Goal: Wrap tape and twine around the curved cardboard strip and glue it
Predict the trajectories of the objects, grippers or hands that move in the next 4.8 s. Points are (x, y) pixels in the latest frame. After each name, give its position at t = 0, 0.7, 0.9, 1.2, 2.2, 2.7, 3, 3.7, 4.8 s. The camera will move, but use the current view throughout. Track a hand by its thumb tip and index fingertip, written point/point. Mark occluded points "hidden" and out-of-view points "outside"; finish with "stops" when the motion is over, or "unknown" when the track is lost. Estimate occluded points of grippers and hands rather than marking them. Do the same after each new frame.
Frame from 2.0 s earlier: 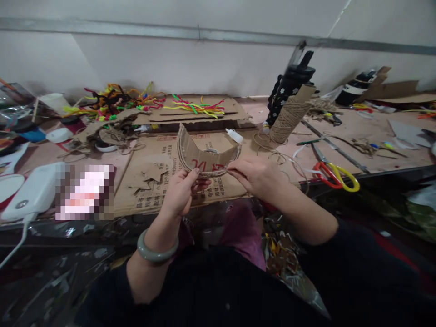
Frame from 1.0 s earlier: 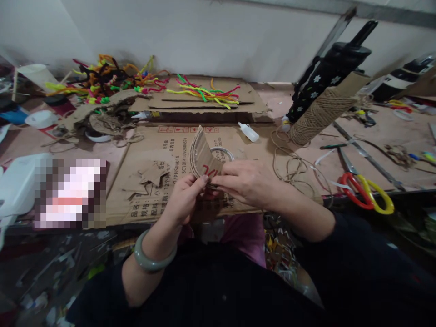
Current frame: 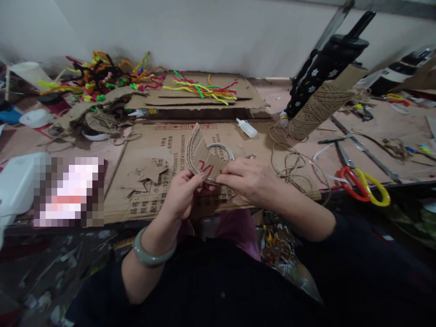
crescent-shaped cardboard piece: (204, 163) (202, 162) (203, 163) (203, 164) (202, 166) (198, 164) (196, 161) (195, 161) (181, 157)
right hand: (225, 180)/(218, 181) (221, 180)/(214, 175) (231, 179)/(231, 179) (232, 180)/(233, 180) (231, 189)/(228, 187) (222, 183)/(218, 181) (221, 183)/(218, 182) (233, 177)/(234, 181) (223, 177)/(217, 168)

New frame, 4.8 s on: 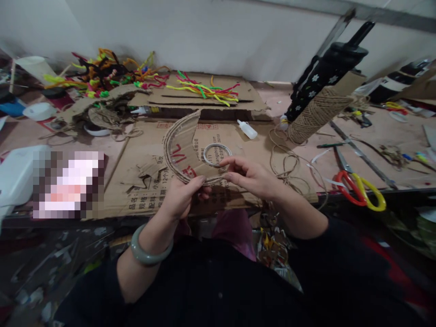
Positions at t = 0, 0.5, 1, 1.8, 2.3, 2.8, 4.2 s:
crescent-shaped cardboard piece: (181, 154) (183, 154) (183, 154) (183, 153) (184, 152) (182, 151) (165, 139)
loose jute twine: (290, 170) (291, 166) (290, 169) (288, 175) (290, 174) (289, 174) (276, 183)
right hand: (222, 176)/(216, 167) (232, 172)/(228, 176) (228, 175)/(222, 175) (216, 183)/(210, 186) (222, 177)/(215, 171) (217, 176)/(210, 170) (295, 155)/(292, 152)

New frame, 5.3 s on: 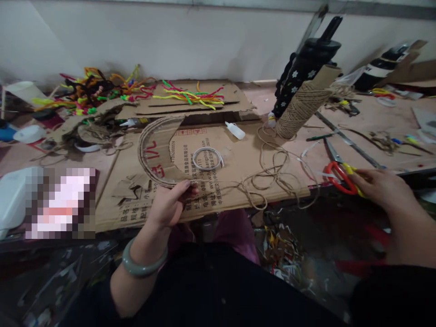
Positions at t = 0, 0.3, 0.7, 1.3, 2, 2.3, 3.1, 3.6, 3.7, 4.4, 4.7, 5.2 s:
red and yellow scissors: (341, 169) (338, 168) (359, 172) (320, 172) (283, 232) (256, 231) (246, 223) (244, 221) stops
right hand: (347, 172)/(352, 173) (337, 172)/(348, 171) (353, 174)/(367, 171) (307, 181)/(317, 160) (278, 253)/(268, 220) (249, 246)/(241, 220) (235, 244)/(236, 214) (235, 243)/(236, 213) (235, 243)/(236, 214) (235, 238)/(235, 214) (234, 236)/(236, 214) (231, 237)/(236, 212)

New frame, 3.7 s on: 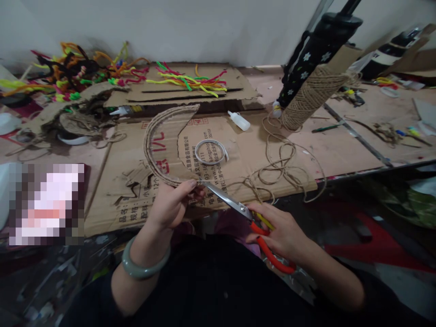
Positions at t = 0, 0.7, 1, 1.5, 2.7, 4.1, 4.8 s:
red and yellow scissors: (255, 220) (254, 220) (253, 220) (252, 220) (296, 209) (312, 155) (277, 147)
right hand: (244, 241)/(243, 210) (244, 236)/(243, 210) (242, 234)/(244, 211) (239, 234)/(243, 209) (279, 219)/(277, 194) (315, 161)/(320, 150) unknown

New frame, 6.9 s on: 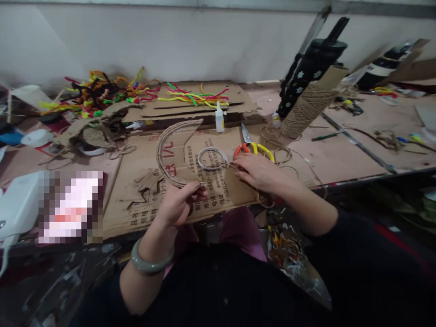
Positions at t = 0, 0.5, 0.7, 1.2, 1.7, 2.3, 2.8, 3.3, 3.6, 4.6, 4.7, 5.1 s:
crescent-shaped cardboard piece: (171, 152) (171, 151) (170, 152) (170, 152) (170, 151) (170, 151) (170, 152) (170, 154) (171, 153) (173, 153) (175, 153) (181, 151)
loose jute twine: (275, 173) (296, 172) (289, 171) (279, 172) (278, 174) (301, 156) (308, 161) (301, 163) (295, 161) stops
right hand: (236, 173)/(232, 169) (331, 148)/(326, 149) (299, 151)/(294, 149) (275, 156)/(269, 152) (261, 169)/(260, 164) (320, 143)/(318, 143) (322, 101)/(307, 100) (217, 173)/(213, 176) (204, 184)/(207, 186) (207, 186)/(208, 183) (208, 186)/(209, 183) (213, 184)/(210, 184)

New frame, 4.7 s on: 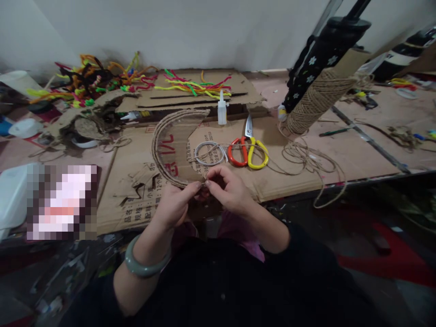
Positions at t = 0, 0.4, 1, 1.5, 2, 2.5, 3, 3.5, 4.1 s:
crescent-shaped cardboard piece: (170, 147) (177, 145) (183, 149) (187, 150) (189, 154) (199, 174) (204, 202) (215, 212) (217, 221)
left hand: (205, 183)/(205, 179) (201, 179)/(204, 180) (195, 176)/(196, 179) (199, 176)/(199, 178) (196, 173)/(197, 173) (194, 173)/(191, 183) (193, 173)/(193, 177) (202, 177)/(199, 181) (203, 179)/(199, 182)
right hand: (206, 184)/(207, 180) (211, 181)/(208, 181) (210, 183)/(206, 185) (209, 182)/(202, 167) (214, 180)/(204, 168) (229, 187)/(217, 178) (238, 204)/(223, 200) (251, 206)/(235, 207) (253, 211)/(237, 213)

